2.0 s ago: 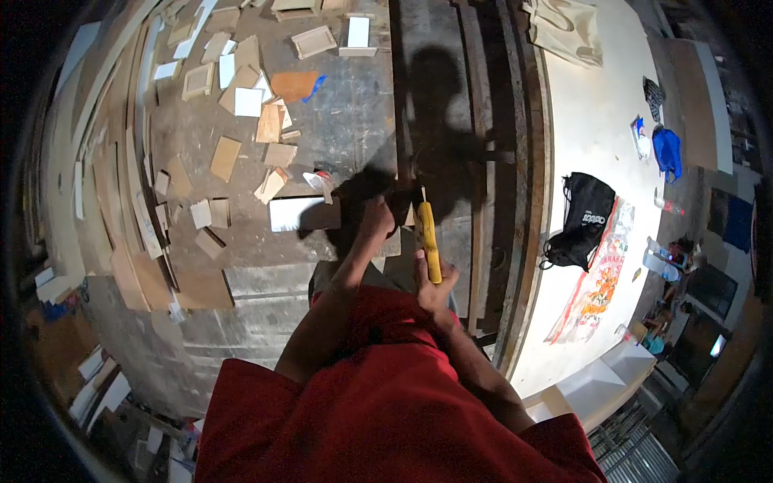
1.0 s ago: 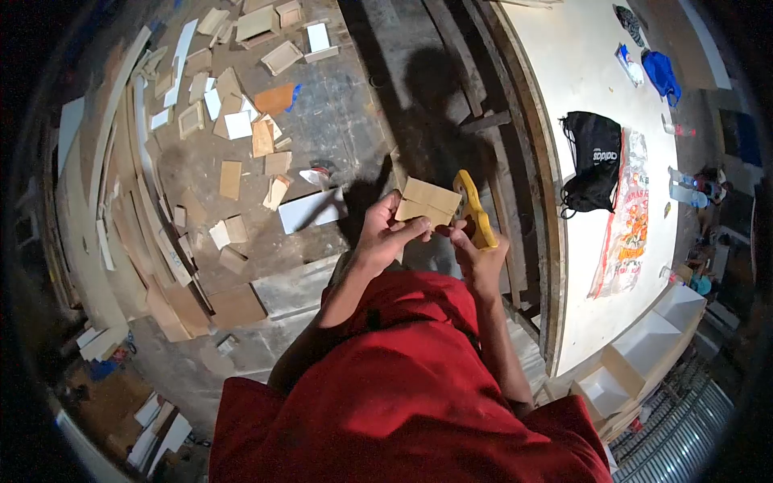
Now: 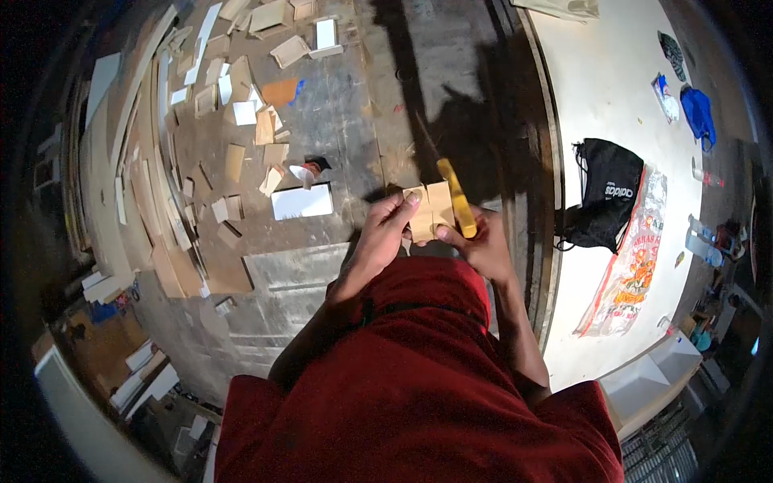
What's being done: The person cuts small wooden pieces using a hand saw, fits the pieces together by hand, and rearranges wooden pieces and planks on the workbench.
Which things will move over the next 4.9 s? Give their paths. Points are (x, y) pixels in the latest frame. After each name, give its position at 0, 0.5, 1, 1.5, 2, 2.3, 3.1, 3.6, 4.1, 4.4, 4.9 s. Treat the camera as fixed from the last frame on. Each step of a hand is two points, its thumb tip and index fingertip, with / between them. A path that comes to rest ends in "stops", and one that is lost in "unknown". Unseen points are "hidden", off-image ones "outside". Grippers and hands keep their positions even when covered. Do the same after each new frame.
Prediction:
hand saw with yellow handle: (452, 187) (435, 199) (424, 219) (398, 211) (398, 211) (403, 208) (407, 192) (403, 173) (406, 194) (417, 187) (415, 191)
small notched plywood piece: (429, 211) (423, 222) (406, 225) (387, 218) (385, 217) (377, 209) (377, 207) (376, 205) (380, 201) (384, 202) (389, 201)
left hand: (412, 194)/(428, 202) (404, 203)/(416, 208) (401, 217)/(397, 225) (382, 207)/(380, 212) (380, 199)/(378, 218) (369, 200)/(371, 206) (375, 218)/(383, 223) (371, 215)/(369, 188) (378, 220)/(371, 187) (371, 193)/(370, 184) (378, 179)/(375, 178)
right hand: (437, 229)/(439, 221) (428, 236)/(427, 215) (413, 237)/(413, 227) (387, 233)/(385, 221) (380, 233)/(383, 220) (382, 223)/(390, 219) (389, 208)/(398, 205) (386, 197)/(395, 192) (396, 210)/(397, 207) (405, 206)/(406, 206) (403, 206)/(403, 205)

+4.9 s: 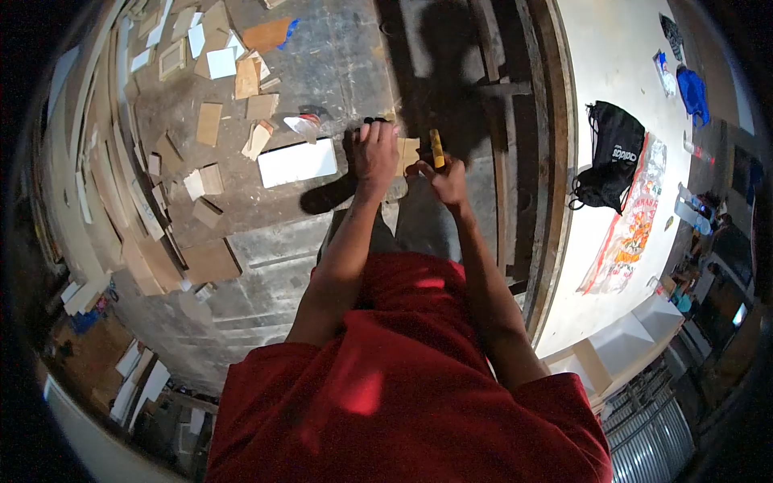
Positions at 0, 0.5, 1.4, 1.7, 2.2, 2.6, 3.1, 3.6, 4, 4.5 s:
hand saw with yellow handle: (435, 145) (469, 161) (418, 175) (431, 174) (478, 163) (497, 166) (493, 121) (422, 174) (378, 188) (375, 199)
small notched plywood piece: (407, 156) (403, 156) (396, 165) (391, 171) (393, 182) (331, 189) hidden hidden hidden hidden
tan rectangular plywood piece: (209, 123) (209, 123) (209, 123) (209, 123) (209, 123) (209, 123) (209, 123) (209, 123) (202, 121) (201, 140)
left hand: (397, 130)/(393, 129) (393, 133)/(385, 134) (389, 141)/(380, 132) (374, 139)/(371, 130) (389, 166)/(388, 157) (326, 180)/(319, 175) (282, 184)/(245, 162) (236, 183)/(203, 154) (206, 133)/(181, 121) (198, 142)/(193, 140)
right hand: (422, 162)/(421, 161) (473, 177)/(468, 192) (417, 194)/(416, 202) (450, 184)/(446, 199) (499, 172)/(490, 186) (512, 166)/(505, 180) (503, 123)/(498, 139) (419, 187)/(412, 197) (358, 219)/(371, 236) (369, 237)/(379, 241)

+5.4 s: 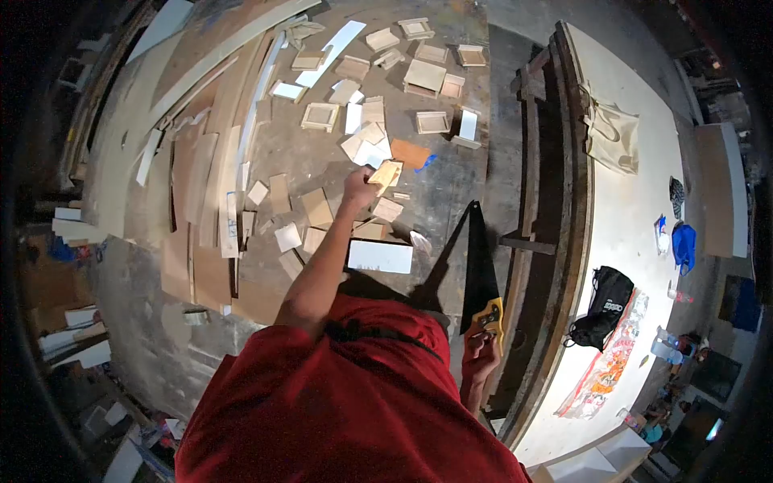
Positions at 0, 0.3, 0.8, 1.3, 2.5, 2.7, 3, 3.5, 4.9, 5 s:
hand saw with yellow handle: (482, 284) (488, 270) (419, 208) (479, 263) (462, 267) (461, 265) (460, 255) (434, 234) stops
tan rectangular plywood piece: (316, 206) (316, 206) (316, 206) (316, 206) (318, 219) (313, 222) (313, 247) (337, 299) (299, 293) (299, 294)
orange-grained plywood piece: (385, 174) (334, 178) (296, 177) (321, 192) (306, 196) (298, 200) (297, 221) (328, 263) (318, 296) (306, 302)
small white square panel: (363, 175) (361, 182) (351, 185) stops
left hand: (379, 185)/(371, 178) (329, 184)/(329, 173) (289, 177)/(290, 172) (308, 186)/(315, 191) (309, 203)/(308, 199) (300, 207)/(302, 201) (297, 229)/(299, 218) (326, 281)/(330, 270) (268, 278)/(286, 260) (268, 278)/(285, 264)
right hand: (496, 337)/(488, 335) (506, 329)/(499, 331) (440, 273)/(439, 281) (463, 300)/(464, 301) (481, 321)/(469, 318) (461, 312)/(456, 310) (452, 306)/(456, 304) (339, 324)/(348, 285) (315, 329)/(318, 287) (301, 335)/(306, 289)

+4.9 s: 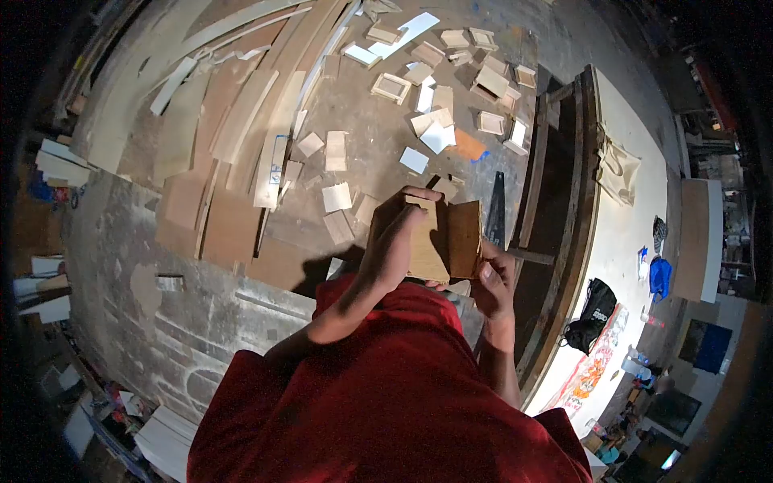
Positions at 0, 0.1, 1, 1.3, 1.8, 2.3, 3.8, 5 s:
tan rectangular plywood piece: (426, 239) (425, 240) (422, 269) (427, 271) (430, 265) (436, 268) (396, 231) (283, 220)
orange-grained plywood piece: (465, 239) (462, 241) (469, 264) (470, 267) (472, 259) (479, 268) (443, 199) (364, 139)
narrow beige plywood piece: (336, 151) (336, 151) (336, 151) (336, 151) (336, 151) (336, 151) (336, 151) (376, 162)
left hand: (415, 212)/(433, 198) (413, 213)/(430, 202) (403, 229)/(428, 223) (408, 234)/(434, 226) (411, 227)/(437, 218) (443, 255)/(442, 235) (393, 220)/(395, 216) (272, 214)/(277, 210)
right hand: (482, 267)/(457, 232) (480, 269)/(455, 230) (490, 301)/(465, 258) (493, 306)/(459, 261) (502, 294)/(461, 249) (495, 308)/(467, 265) (454, 203)/(453, 199) (381, 168)/(385, 160)

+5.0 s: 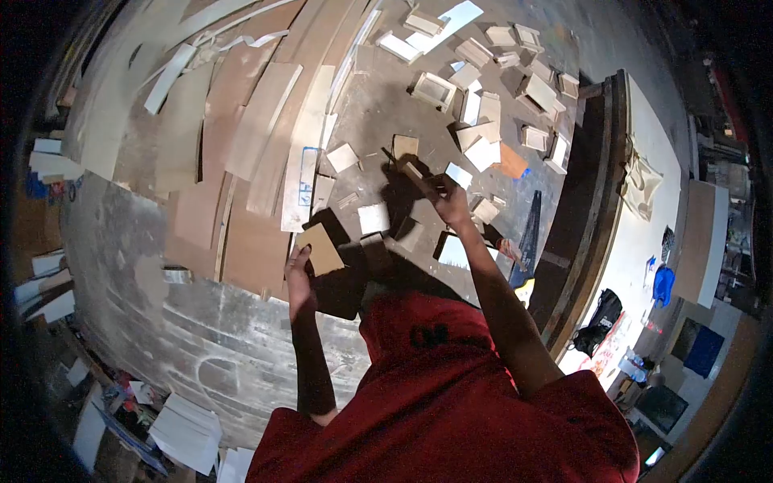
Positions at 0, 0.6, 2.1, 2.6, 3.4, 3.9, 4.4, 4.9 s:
tan rectangular plywood piece: (319, 250) (329, 259) (348, 242) (355, 244) (404, 202) (408, 204) (409, 207) (422, 192)
small brown plywood piece: (486, 210) (486, 210) (449, 183) (447, 185) hidden hidden hidden hidden
short pale wooden plank: (261, 118) (261, 118) (261, 118) (261, 118) (262, 109) (240, 89) (231, 111) (229, 112)
left hand: (307, 247)/(311, 239) (316, 257)/(320, 249) (339, 235)/(342, 228) (346, 237)/(350, 231) (287, 121)/(258, 96) (239, 102)/(232, 105) (225, 116)/(212, 114) (255, 100)/(248, 93)
right hand: (425, 191)/(430, 180) (409, 243)/(416, 216) (452, 197)/(462, 175) (444, 198)/(459, 178) (412, 198)/(408, 191) (418, 206)/(418, 197) (420, 209)/(423, 199) (435, 192)/(437, 183)

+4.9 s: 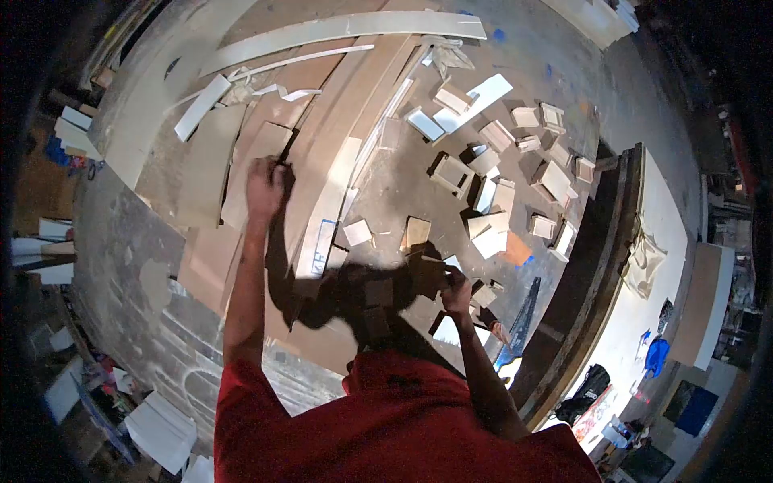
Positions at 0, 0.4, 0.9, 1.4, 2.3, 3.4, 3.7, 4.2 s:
long tan wooden plank: (321, 136) (321, 136) (315, 130) (320, 126) (322, 128) (321, 129) (321, 142) (307, 175)
long whitish plywood strip: (338, 27) (338, 27) (338, 27) (338, 27) (341, 33) (343, 27) (342, 25) (336, 43)
left hand: (282, 167)/(276, 158) (319, 202)/(293, 180) (296, 195)/(272, 172) (291, 206)/(267, 182) (294, 214)/(290, 198) (305, 208)/(296, 202) (288, 222)/(295, 235) (283, 290)/(279, 284)

